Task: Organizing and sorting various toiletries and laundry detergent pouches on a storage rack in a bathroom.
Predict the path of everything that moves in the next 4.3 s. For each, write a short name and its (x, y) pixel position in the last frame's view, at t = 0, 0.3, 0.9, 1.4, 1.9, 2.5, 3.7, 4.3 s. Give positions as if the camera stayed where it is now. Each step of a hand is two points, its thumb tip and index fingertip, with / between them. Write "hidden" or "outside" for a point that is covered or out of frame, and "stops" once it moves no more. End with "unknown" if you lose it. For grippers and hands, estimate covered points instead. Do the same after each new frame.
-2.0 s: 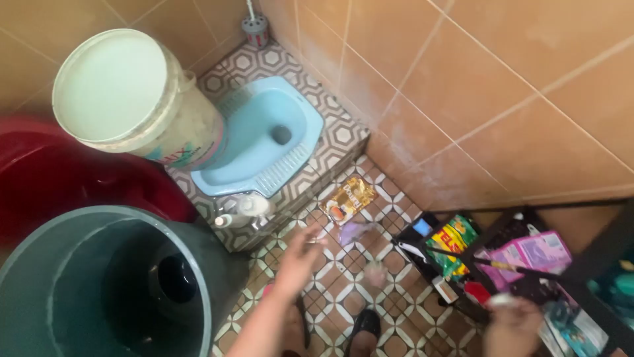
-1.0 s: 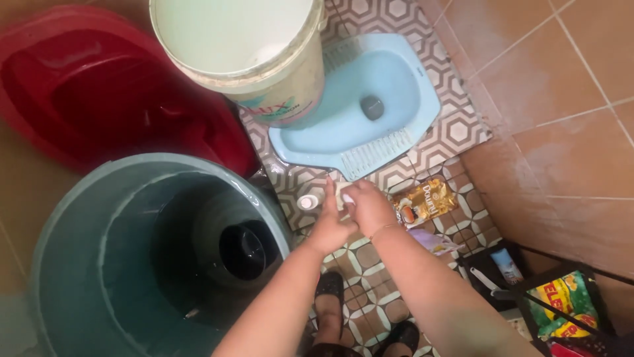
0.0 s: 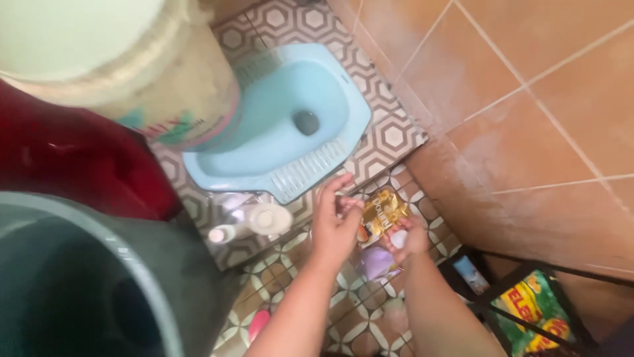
white bottle cap: (398, 238) hidden hidden hidden (378, 275) (384, 288) hidden hidden
gold Downy pouch: (380, 215) (389, 214) (401, 187) (342, 206) (353, 190) (342, 210) (344, 219) (341, 218)
left hand: (358, 205)/(348, 177) (359, 194)/(351, 173) (366, 187)/(360, 167) (355, 225)/(352, 203) (333, 222)/(333, 209) (347, 236)/(357, 216) (310, 210)/(340, 193) (295, 203)/(326, 185)
right hand: (408, 214)/(402, 218) (388, 213)/(386, 213) (409, 203)/(412, 204) (382, 212)/(397, 194) (374, 262)/(384, 228) (375, 263)/(382, 243) (380, 266)/(385, 253) (374, 268)/(374, 251)

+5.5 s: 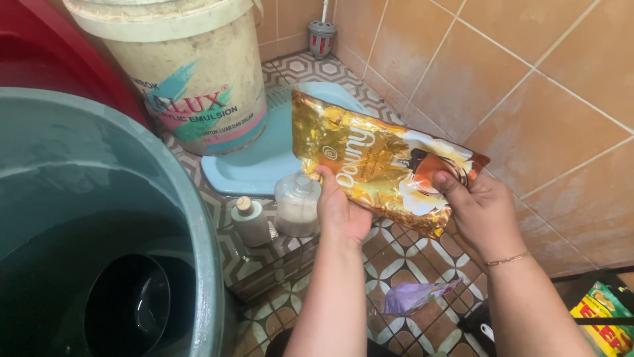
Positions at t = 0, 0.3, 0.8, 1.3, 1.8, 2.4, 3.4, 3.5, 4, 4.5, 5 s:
white bottle cap: hidden hidden hidden hidden (438, 239) (431, 245) hidden hidden (337, 168) (319, 169) (303, 169)
gold Downy pouch: (381, 164) (386, 161) (381, 174) (391, 142) (418, 133) (385, 151) (385, 168) (390, 178) (349, 223) (316, 259) (362, 262)
clear round plastic bottle: (297, 205) (297, 205) (297, 205) (297, 205) (297, 205) (297, 205) (297, 205) (297, 205) (297, 205) (297, 205) (287, 195)
left hand: (319, 167)/(350, 149) (329, 161)/(357, 146) (312, 159)/(343, 144) (388, 172)/(395, 158) (425, 190)/(427, 184) (350, 163)/(364, 153) (313, 168)/(333, 151) (322, 163)/(337, 153) (369, 193)/(362, 197) (351, 191)/(331, 175) (352, 196)/(324, 186)
right hand: (436, 177)/(429, 172) (442, 176)/(434, 170) (438, 183)/(435, 178) (446, 174)/(442, 161) (431, 205)/(426, 194) (412, 208)/(409, 194) (416, 217)/(417, 201) (461, 206)/(459, 193) (336, 179)/(336, 145) (273, 181)/(282, 166) (291, 181)/(288, 173)

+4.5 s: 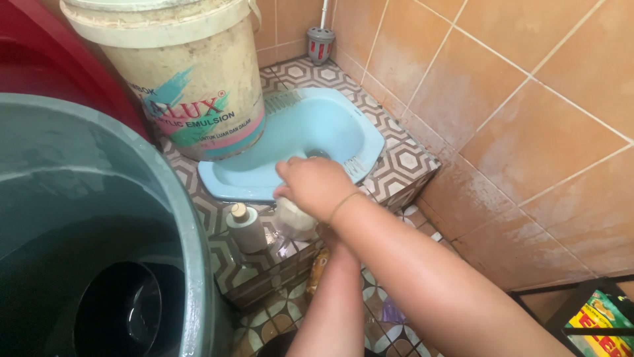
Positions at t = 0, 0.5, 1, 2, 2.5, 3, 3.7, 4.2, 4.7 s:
white bottle cap: (325, 183) (308, 183) (293, 183) (299, 184) (299, 184) hidden hidden hidden hidden
gold Downy pouch: (319, 270) (368, 270) stops
clear round plastic bottle: (294, 218) (293, 211) (291, 205) (295, 208) (295, 208) hidden hidden hidden hidden
left hand: (355, 202)/(335, 186) (356, 207)/(328, 197) (329, 225)/(317, 192) (368, 199)/(364, 196) (496, 278)/(486, 262) outside outside outside outside
right hand: (278, 195)/(287, 179) (296, 195)/(293, 186) (305, 190)/(290, 170) (397, 192)/(415, 158) outside outside outside outside unknown

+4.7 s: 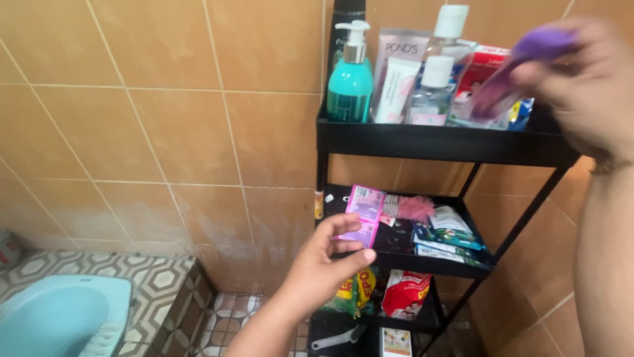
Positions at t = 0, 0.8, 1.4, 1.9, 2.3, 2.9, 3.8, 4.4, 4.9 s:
pink bottle with purple cap: (517, 74) (482, 88) (482, 89) (469, 88) stops
pink Vanish sachet strip: (363, 215) (363, 215) (363, 215) (359, 216) (354, 211) (335, 217) (355, 205) (333, 189) (325, 190)
left hand: (372, 258)/(358, 219) (346, 249)/(334, 220) (333, 252)/(323, 225) (315, 251)/(309, 228) (297, 253)/(295, 236) (342, 266)/(327, 234) (321, 268)/(306, 250) (309, 259)/(302, 244) (311, 265)/(305, 250)
right hand: (526, 65)/(534, 43) (485, 108)/(482, 56) (487, 105)/(500, 43) (366, 227)/(358, 213) (362, 206)/(377, 181) (368, 198)/(363, 191) (376, 205)/(376, 198) (352, 186)/(352, 170) (362, 248)/(343, 226)

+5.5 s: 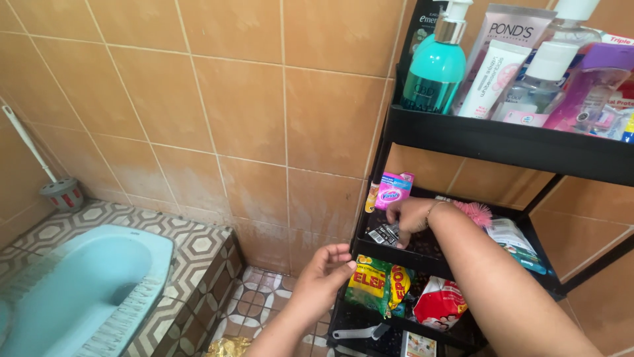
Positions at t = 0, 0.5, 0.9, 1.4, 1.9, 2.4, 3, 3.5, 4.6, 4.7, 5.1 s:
black Sunsilk sachet: (384, 234) (403, 187) (388, 199) (389, 202) (391, 209) (391, 209) (391, 209) (387, 201) (397, 191) stops
small red and white tube: hidden hidden hidden hidden (422, 217) (417, 191) (381, 242) (403, 246) stops
pink bottle brush: (474, 213) (474, 213) (474, 213) (474, 213) (474, 213) (474, 213) (474, 213) (474, 213) (461, 194) (427, 207) (378, 221)
left hand: (352, 265)/(347, 248) (349, 266)/(346, 250) (352, 269)/(348, 254) (354, 274)/(350, 258) (353, 276)/(350, 259) (337, 277)/(336, 261) (338, 282)/(336, 266) (341, 281)/(338, 266) (351, 276)/(350, 258) (346, 272)/(345, 257) (354, 284)/(354, 265)
right hand: (403, 248)/(393, 222) (402, 196)/(402, 189) (385, 214)/(397, 192) (398, 205)/(387, 193) (426, 226)/(423, 208) (418, 196)/(428, 199) (386, 245)/(384, 242) (388, 224)/(387, 215) (455, 195)/(452, 194) (429, 202)/(424, 200) (376, 204)/(382, 206)

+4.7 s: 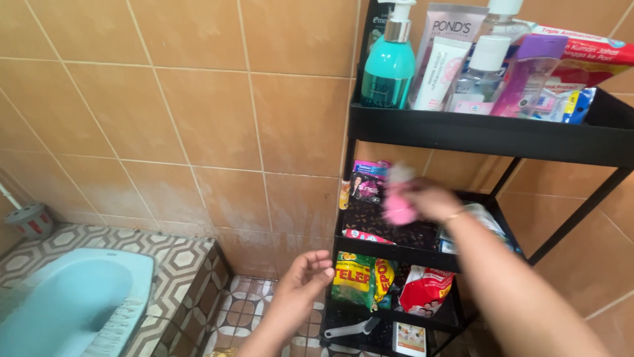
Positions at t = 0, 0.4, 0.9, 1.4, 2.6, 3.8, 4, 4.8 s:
pink bottle brush: (399, 200) (355, 218) (365, 218) stops
teal and white refill pouch: (485, 220) (485, 220) (473, 220) (484, 204) (463, 207) stops
left hand: (329, 272)/(327, 257) (337, 283)/(336, 264) (339, 284)/(337, 265) (342, 279)/(340, 260) (338, 289)/(338, 269) outside unknown
right hand: (405, 195)/(400, 193) (354, 202)/(361, 203) (492, 247)/(461, 213) (500, 192)/(488, 179) (474, 224)/(490, 212) outside unknown

